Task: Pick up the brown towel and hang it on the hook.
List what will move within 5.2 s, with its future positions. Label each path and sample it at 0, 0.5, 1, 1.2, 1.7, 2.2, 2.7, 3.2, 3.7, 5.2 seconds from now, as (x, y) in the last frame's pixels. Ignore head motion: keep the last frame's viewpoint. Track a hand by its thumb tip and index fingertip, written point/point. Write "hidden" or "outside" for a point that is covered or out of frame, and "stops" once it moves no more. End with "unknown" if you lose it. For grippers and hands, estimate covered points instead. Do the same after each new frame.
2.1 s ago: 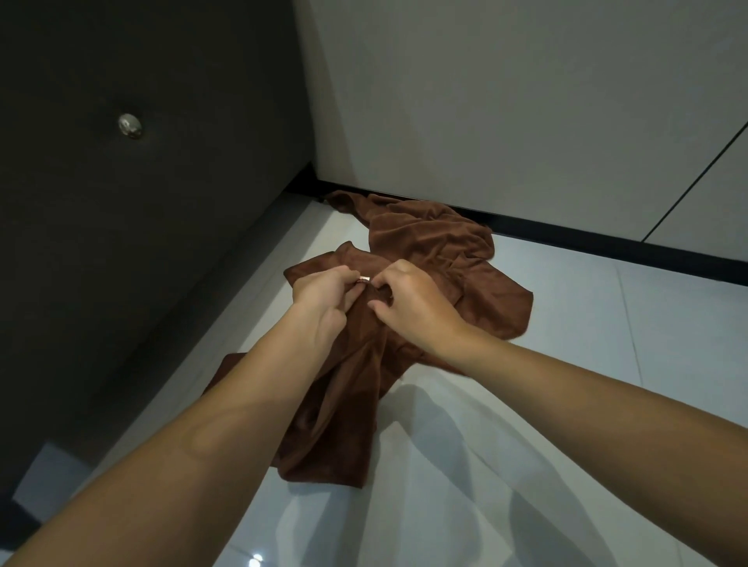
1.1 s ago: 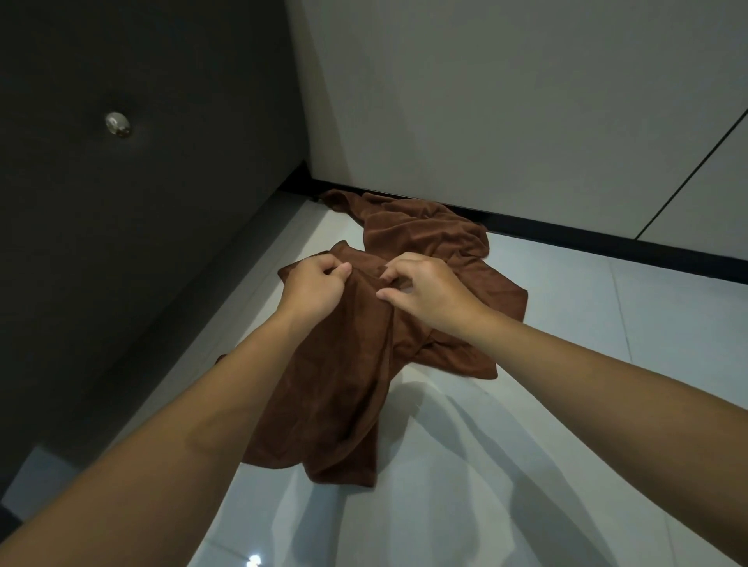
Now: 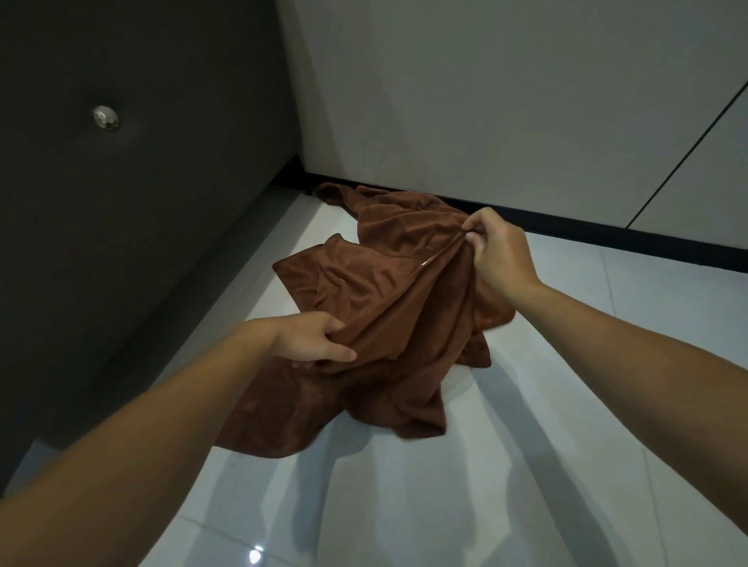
brown towel: (409, 339) (407, 331) (387, 314) (393, 317) (409, 326) (413, 340) (419, 340) (372, 319) (331, 276) (325, 298)
left hand: (360, 350)/(350, 353) (332, 354)/(320, 350) (267, 269)/(261, 282) (269, 282)/(260, 273) (324, 294)/(327, 299) (342, 322)/(329, 318) (326, 304)/(334, 298) (250, 266)/(255, 257) (202, 205)/(182, 179) (226, 198)/(226, 190)
right hand: (471, 232)/(464, 229) (481, 217)/(474, 214) (482, 228)/(463, 228) (483, 231)/(465, 233) (470, 238)/(452, 243) (488, 267)/(473, 270) (505, 273)/(488, 276) (476, 236)/(459, 238) (463, 205)/(449, 197) (461, 263)/(451, 258)

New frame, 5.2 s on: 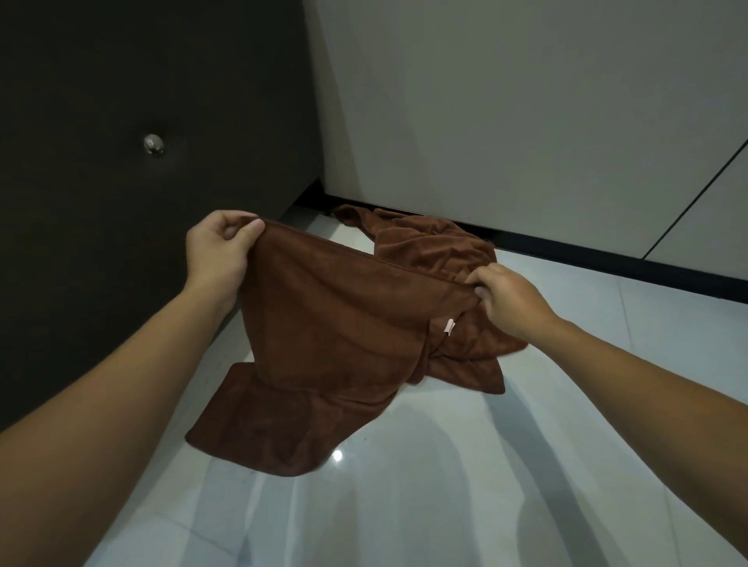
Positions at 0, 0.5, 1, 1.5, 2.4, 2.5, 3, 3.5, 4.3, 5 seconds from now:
brown towel: (345, 318) (370, 330) (376, 330) (414, 322) (373, 295) (368, 299) (380, 273) hidden hidden hidden
left hand: (259, 221)/(258, 213) (385, 264)/(373, 261) (387, 283)/(389, 283) (371, 345)/(372, 342) (245, 233)/(241, 226) (247, 242)/(241, 238) (268, 217)/(265, 213) unknown
right hand: (478, 288)/(468, 284) (379, 288)/(378, 270) (392, 279)/(392, 276) (481, 233)/(481, 238) (493, 217)/(490, 224) (487, 226)/(486, 235) (501, 225)/(497, 228) unknown

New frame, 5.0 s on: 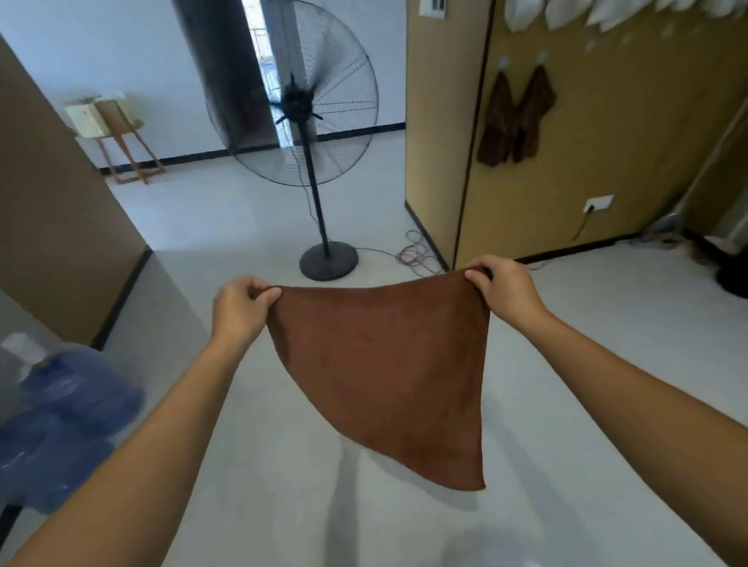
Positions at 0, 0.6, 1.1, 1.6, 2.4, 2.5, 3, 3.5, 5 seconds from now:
brown towel: (392, 362) (564, 230) (635, 165) (689, 123) (632, 75) (627, 72) (623, 54) (619, 50) (605, 65)
left hand: (277, 290)/(272, 296) (487, 169)/(486, 174) (597, 119)/(589, 132) (627, 110)/(621, 118) (591, 70)/(606, 70) (587, 69)/(604, 70) (577, 62)/(588, 64) (581, 52)/(582, 53) (580, 84)/(565, 77)
right hand: (468, 272)/(464, 271) (677, 181)/(668, 188) (708, 136)/(705, 153) (711, 107)/(706, 115) (644, 67)/(637, 63) (641, 66)/(629, 66) (619, 61)/(612, 60) (597, 51)/(592, 52) (583, 82)/(581, 74)

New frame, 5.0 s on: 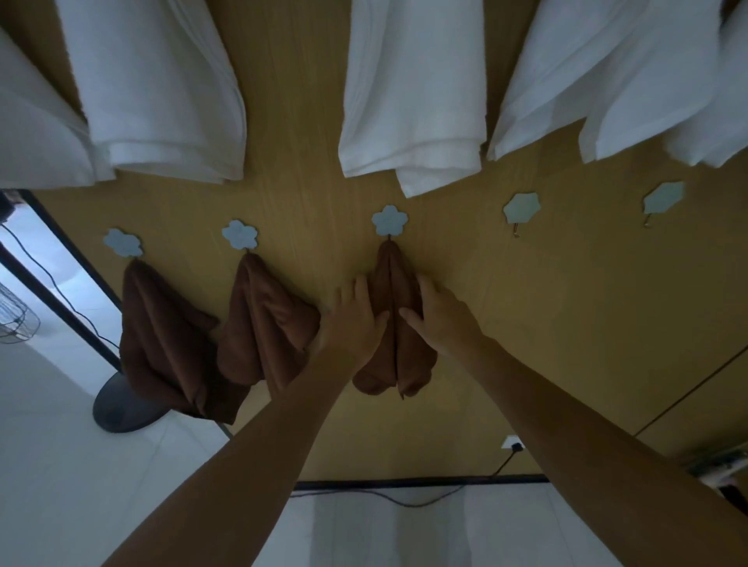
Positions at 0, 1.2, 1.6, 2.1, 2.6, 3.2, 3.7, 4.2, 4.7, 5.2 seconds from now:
brown towel: (394, 321) (288, 524) (288, 524) hidden hidden hidden hidden hidden hidden hidden
left hand: (387, 309)/(360, 280) outside unknown
right hand: (399, 305)/(414, 274) outside unknown

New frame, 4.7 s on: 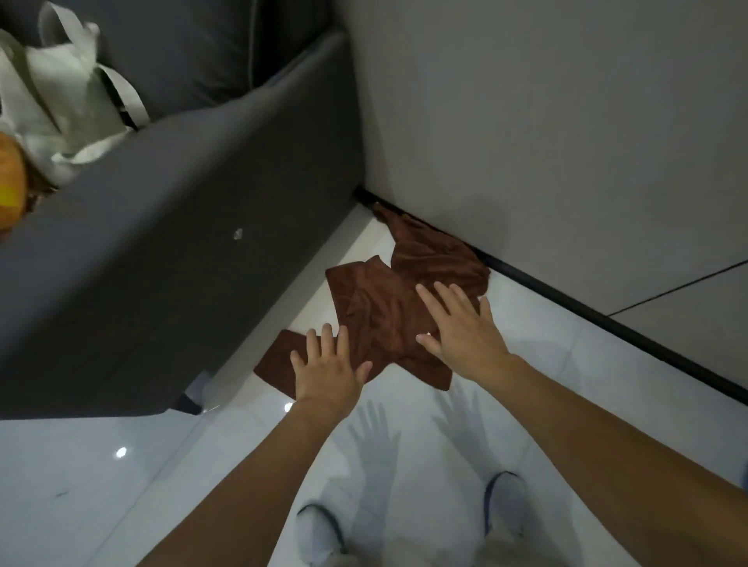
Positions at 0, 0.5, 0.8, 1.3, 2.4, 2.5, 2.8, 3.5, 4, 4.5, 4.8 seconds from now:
brown towel: (292, 362) (292, 362) (315, 365) (333, 353) (377, 325) (379, 326) (373, 328) (369, 335) (369, 330) (380, 336) (373, 326)
left hand: (370, 357)/(342, 324) (357, 354)/(334, 340) (350, 355)/(333, 342) (346, 321)/(346, 329) (386, 308)/(372, 304) (388, 311)/(375, 306) (368, 302)/(370, 296) (385, 297)/(379, 281) (369, 299)/(367, 292) (395, 320)/(396, 321) (360, 289)/(361, 289)
right hand: (417, 332)/(421, 280) (401, 332)/(403, 304) (393, 331)/(391, 304) (371, 335)/(367, 313) (395, 274)/(397, 277) (399, 274)/(401, 275) (388, 290)/(390, 279) (372, 309)/(385, 303) (394, 301)/(393, 305) (395, 287)/(398, 300) (398, 308)/(395, 297)

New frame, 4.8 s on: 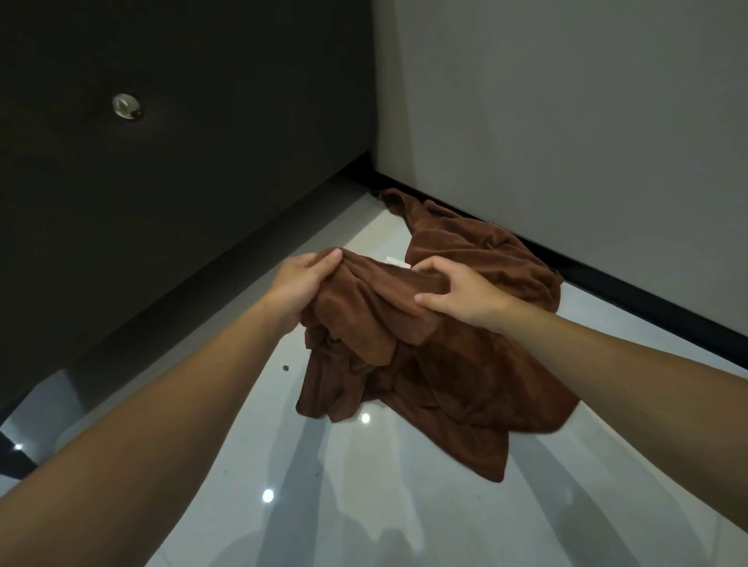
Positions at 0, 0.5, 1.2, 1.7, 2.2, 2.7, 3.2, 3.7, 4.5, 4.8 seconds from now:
brown towel: (362, 325) (369, 332) (384, 329) (375, 335) (389, 326) (384, 333) (377, 323) (371, 321) (389, 321) (390, 319)
left hand: (345, 248)/(348, 257) (382, 271)/(388, 282) (336, 287)/(326, 299) (375, 279)/(372, 284) (340, 271)/(339, 285) (361, 299)/(367, 277) (331, 228)/(334, 243) (329, 196)/(329, 232) (391, 244)/(401, 235) (399, 243)/(407, 237)
right hand: (412, 296)/(408, 275) (401, 267)/(398, 245) (467, 275)/(473, 281) (407, 274)/(414, 282) (446, 285)/(444, 270) (416, 267)/(428, 277) (424, 272)/(441, 286) (413, 343)/(401, 342) (398, 240)/(396, 239) (407, 233)/(407, 233)

